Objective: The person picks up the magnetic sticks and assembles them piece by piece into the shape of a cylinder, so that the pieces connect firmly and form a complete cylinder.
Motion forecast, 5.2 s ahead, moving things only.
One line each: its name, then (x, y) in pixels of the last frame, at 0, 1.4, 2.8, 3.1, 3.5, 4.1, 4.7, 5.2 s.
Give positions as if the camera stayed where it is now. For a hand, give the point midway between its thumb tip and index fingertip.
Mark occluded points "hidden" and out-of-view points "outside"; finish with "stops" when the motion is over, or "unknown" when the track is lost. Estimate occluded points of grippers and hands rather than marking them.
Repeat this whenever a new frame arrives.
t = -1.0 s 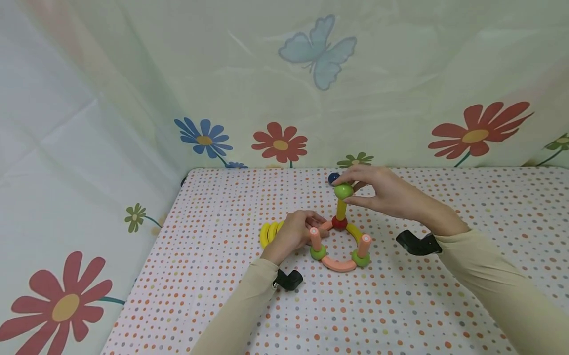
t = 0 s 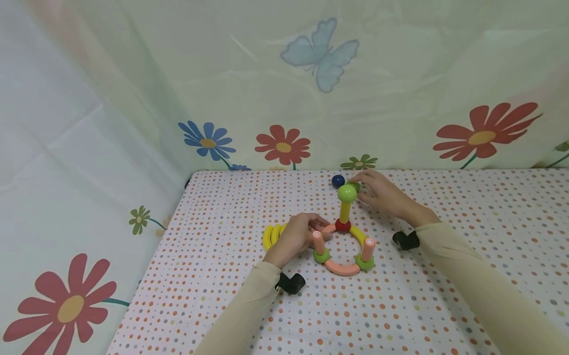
green magnetic ball: (354, 185) (375, 224) (376, 236) stops
dark blue magnetic ball: (338, 181) (338, 181) (338, 181) (338, 181) (339, 183) (321, 190) (309, 220) (315, 229)
left hand: (342, 234) (343, 232) (342, 228) (342, 191) (357, 185) (338, 192) (326, 226) (332, 235)
right hand: (365, 190) (384, 235) (387, 263) (378, 269) stops

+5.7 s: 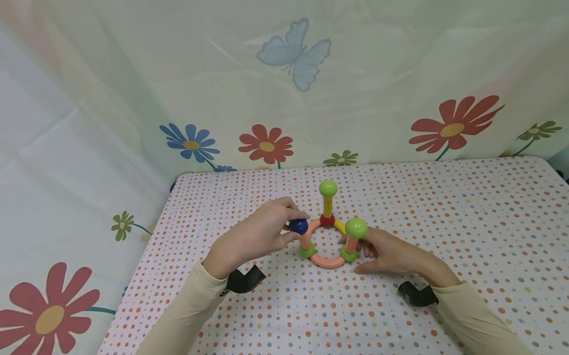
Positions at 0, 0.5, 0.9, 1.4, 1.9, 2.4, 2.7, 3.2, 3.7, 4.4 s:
curved yellow magnetic stick: hidden hidden (275, 238) (280, 228) (282, 207) (305, 195) (305, 196) (314, 191) (311, 193) (308, 196)
left hand: (316, 232) (318, 233) (299, 217) (291, 231) (298, 206) (324, 194) (320, 191) (318, 193) (317, 194) (310, 235)
right hand: (361, 260) (358, 256) (372, 221) (336, 191) (336, 193) (337, 191) (331, 195) (311, 229) (311, 225) (364, 206)

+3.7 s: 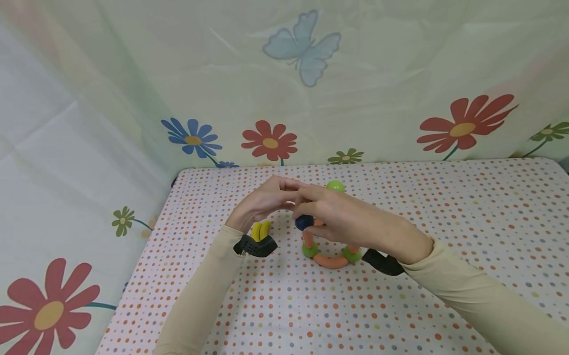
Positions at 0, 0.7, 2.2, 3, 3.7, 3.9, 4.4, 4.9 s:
magnetic ring frame with three posts: (332, 248) (332, 248) (330, 236) stops
green magnetic ball: (335, 187) (335, 187) (361, 222) stops
green magnetic ball: (361, 229) (361, 229) (309, 227) stops
dark blue magnetic ball: (304, 222) (305, 220) (329, 187) stops
curved yellow magnetic stick: (315, 192) (311, 195) (354, 196) stops
curved yellow magnetic stick: (263, 230) (263, 230) (263, 230) (272, 229) (279, 229) (281, 222) (297, 198) (304, 198)
left hand: (321, 194) (313, 235) (335, 215) (307, 213) (295, 229) (298, 222) (317, 196) (327, 192)
right hand: (315, 226) (369, 206) (363, 245) (351, 187) (341, 191) stops

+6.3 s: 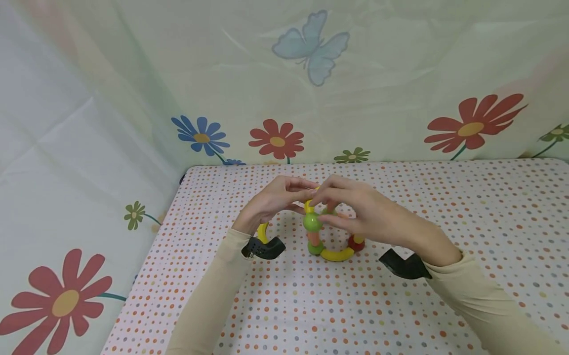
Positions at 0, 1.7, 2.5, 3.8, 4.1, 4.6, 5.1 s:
magnetic ring frame with three posts: (335, 238) (331, 227) (323, 233) stops
green magnetic ball: hidden (330, 238) (299, 222) stops
green magnetic ball: (312, 222) (312, 193) (324, 186) stops
dark blue magnetic ball: hidden (360, 203) (351, 222) (351, 222) (351, 222) hidden hidden
curved yellow magnetic stick: hidden (357, 229) (325, 235) (325, 235) (325, 235) (325, 235) hidden
curved yellow magnetic stick: (309, 202) (337, 188) (346, 194) stops
curved yellow magnetic stick: (261, 232) (261, 232) hidden (292, 193) (300, 192) (297, 198) (300, 194)
left hand: (329, 192) (331, 221) (317, 210) (310, 193) (319, 191) stops
right hand: (329, 217) (359, 230) (371, 192) (334, 189) (334, 190) (319, 205) (307, 226)

